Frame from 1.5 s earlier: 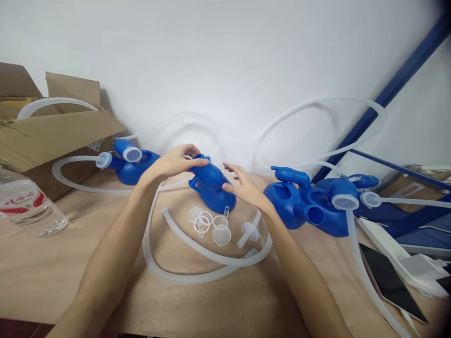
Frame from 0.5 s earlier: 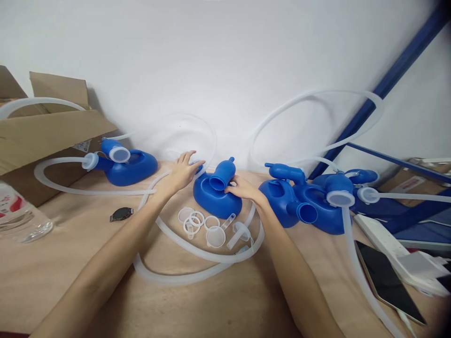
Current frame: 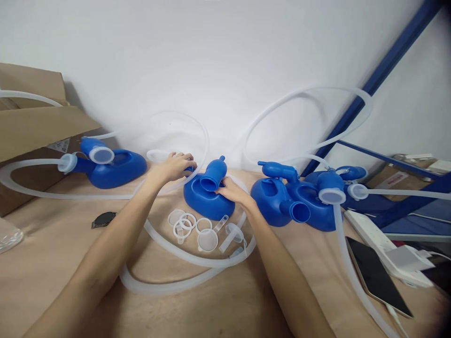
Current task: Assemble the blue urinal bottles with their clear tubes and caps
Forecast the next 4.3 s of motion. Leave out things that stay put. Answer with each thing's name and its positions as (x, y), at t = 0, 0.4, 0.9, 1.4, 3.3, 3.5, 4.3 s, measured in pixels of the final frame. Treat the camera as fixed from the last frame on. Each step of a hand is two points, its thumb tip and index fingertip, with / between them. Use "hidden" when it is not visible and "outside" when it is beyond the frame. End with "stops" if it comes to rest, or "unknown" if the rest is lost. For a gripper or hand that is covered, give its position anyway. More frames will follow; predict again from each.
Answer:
blue urinal bottle: (209, 199) (210, 199) (209, 198) (209, 200) (209, 195) (208, 194) (216, 193)
blue funnel receiver: (214, 174) (214, 174) (214, 174) (214, 174) (221, 170) (221, 169) (225, 166)
left hand: (191, 171)/(194, 171) (197, 167)/(198, 169) (187, 162)/(181, 167) (180, 154)/(174, 167) (189, 167)/(177, 175) (188, 171)/(175, 177) (201, 218)/(193, 215)
right hand: (212, 188)/(208, 182) (214, 187)/(210, 184) (214, 187)/(209, 182) (211, 187)/(209, 180) (219, 180)/(217, 174) unknown

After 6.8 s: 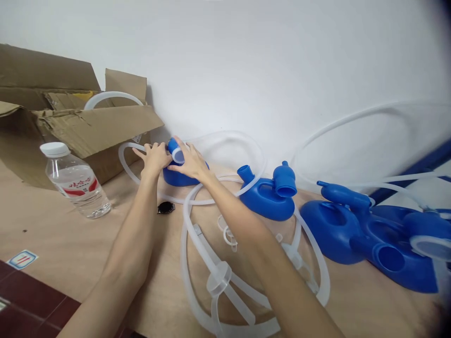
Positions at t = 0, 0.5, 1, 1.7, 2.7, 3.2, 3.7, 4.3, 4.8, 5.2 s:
blue urinal bottle: (180, 175) (184, 171) (184, 172) (182, 171) (193, 172) stops
blue funnel receiver: (174, 148) (196, 132) (179, 142) (179, 143) (199, 142) (237, 150) (256, 162) (270, 160) (281, 170) (297, 168)
clear tube with cap: (197, 203) (199, 200) (194, 201) (191, 203) (197, 205) (216, 212) (233, 206) (238, 207) (246, 210) (245, 212)
white plastic ring: (179, 157) (209, 142) (192, 142) hidden (219, 138) (262, 148) (279, 158) (295, 153) (307, 160) (324, 153)
left hand: (168, 153)/(169, 150) (172, 156)/(172, 159) (173, 155)/(173, 157) (163, 150)/(159, 152) (184, 136)/(184, 125) (207, 144)/(209, 144) (225, 155)/(219, 160) (228, 156)/(227, 158) (237, 164)/(229, 170) (241, 166)/(235, 171)
right hand: (172, 165)/(175, 140) (195, 138)/(210, 128) (186, 136)/(190, 138) (189, 137)/(192, 141) (211, 139)/(214, 127) (250, 149)/(254, 131) (267, 159)/(267, 138) (285, 146)/(280, 138) (291, 163)/(284, 135) (316, 153)/(298, 129)

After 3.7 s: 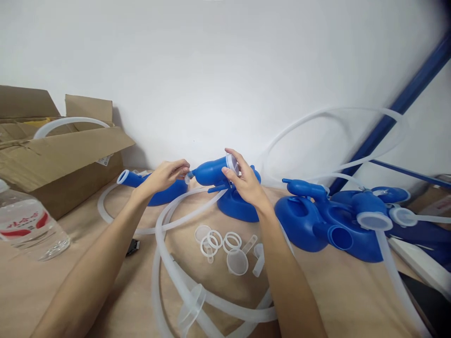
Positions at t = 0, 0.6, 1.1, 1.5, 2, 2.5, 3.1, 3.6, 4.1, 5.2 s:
blue funnel receiver: (211, 172) (220, 168) (221, 176) (232, 172) (240, 167) (236, 176) (267, 176) (218, 179) (214, 179) (204, 172)
clear tube with cap: (189, 217) (191, 216) (194, 218) (197, 220) (200, 224) (200, 223) (193, 225) (201, 234) stops
white plastic ring: (232, 165) (244, 160) (248, 165) (258, 158) (275, 155) (272, 163) (317, 173) (253, 162) (246, 157) (239, 162)
left hand: (189, 168)/(186, 173) (193, 168)/(195, 170) (200, 175)/(196, 182) (204, 177)/(201, 181) (213, 174)/(213, 173) (224, 190)/(216, 193) (220, 183)/(204, 204) (221, 202)/(214, 164) (210, 190)/(212, 160) (185, 162)/(202, 162)
right hand: (223, 167)/(223, 148) (235, 155)/(234, 148) (237, 169)/(231, 146) (252, 158)/(241, 139) (266, 157)/(254, 131) (253, 167)/(249, 143) (290, 177)/(291, 147) (242, 165)/(233, 144) (245, 156)/(229, 163) (231, 185)/(233, 159)

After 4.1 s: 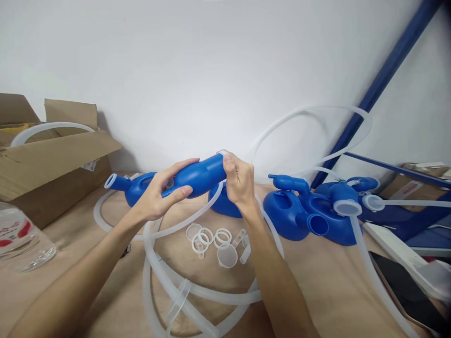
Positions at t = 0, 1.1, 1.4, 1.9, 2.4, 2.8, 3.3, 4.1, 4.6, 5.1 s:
blue funnel receiver: (198, 177) (189, 171) (189, 173) (190, 176) (193, 184) (187, 181) (192, 175) (182, 166) (160, 158) (193, 318)
white plastic ring: (225, 155) (217, 160) (216, 165) (219, 172) (221, 176) (214, 174) (221, 168) (222, 207) (222, 224) (222, 224)
left hand: (194, 187)/(197, 159) (169, 162)/(187, 162) (168, 163)/(188, 164) (176, 168)/(193, 167) (176, 178)/(195, 173) (170, 175)/(191, 171) (178, 178)/(187, 160) (170, 167)/(180, 156) (130, 155)/(164, 143) outside/(251, 304)
right hand: (225, 154)/(213, 162) (214, 182)/(216, 158) (209, 183)/(208, 176) (221, 184)/(220, 171) (221, 183)/(225, 189) (214, 180)/(219, 187) (220, 156)/(222, 168) (216, 183)/(228, 188) (208, 196)/(205, 176) (247, 191)/(246, 187)

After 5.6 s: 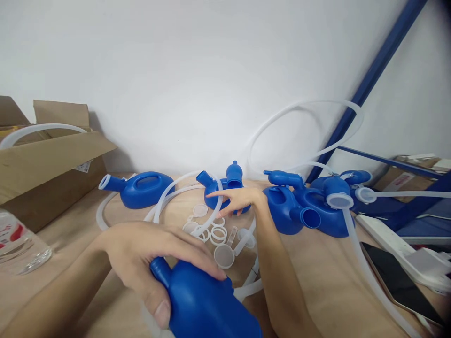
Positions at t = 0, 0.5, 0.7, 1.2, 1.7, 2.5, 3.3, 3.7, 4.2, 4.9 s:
blue funnel receiver: (206, 304) (198, 233) (190, 237) (174, 244) (175, 251) (171, 243) (144, 178) (136, 159) (144, 162) (139, 163)
clear tube with cap: (210, 220) (219, 198) (228, 207) (237, 221) (233, 229) (233, 229) (220, 249) stops
left hand: outside/(230, 278) (187, 233)/(205, 217) (184, 233)/(199, 212) (170, 238)/(185, 229) (173, 248)/(189, 225) (162, 236)/(182, 227) unknown
right hand: (215, 218)/(210, 201) (225, 181)/(226, 180) (245, 183)/(246, 183) (264, 197)/(265, 203) (253, 193)/(257, 190) (251, 200)/(263, 208) (255, 190)/(253, 180) (241, 193)/(240, 181) (239, 193)/(238, 181) (235, 194)/(235, 181)

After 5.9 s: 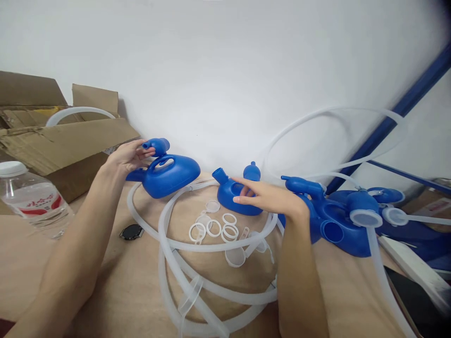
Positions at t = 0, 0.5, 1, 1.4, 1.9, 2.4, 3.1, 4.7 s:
blue urinal bottle: (170, 176) (205, 183) (235, 168) (253, 182) (262, 194) (283, 195) (248, 175) (144, 170)
blue funnel receiver: (157, 147) (194, 139) (220, 127) (244, 141) (252, 153) (279, 151) (268, 172) (146, 146)
white plastic ring: hidden hidden hidden (191, 162) (195, 175) (204, 200) (203, 213) (203, 213)
left hand: (151, 142)/(149, 143) (179, 135)/(181, 128) (177, 133)/(179, 132) (198, 160)/(191, 160) (199, 181)/(185, 182) (203, 209)/(198, 210) (208, 179)/(202, 152) (144, 158)/(127, 152)
right hand: (233, 197)/(230, 178) (205, 195)/(212, 151) (234, 183)/(246, 140) (261, 190)/(263, 151) (282, 203)/(272, 163) (313, 201)/(302, 165) (270, 201)/(284, 140) (252, 191)/(247, 184)

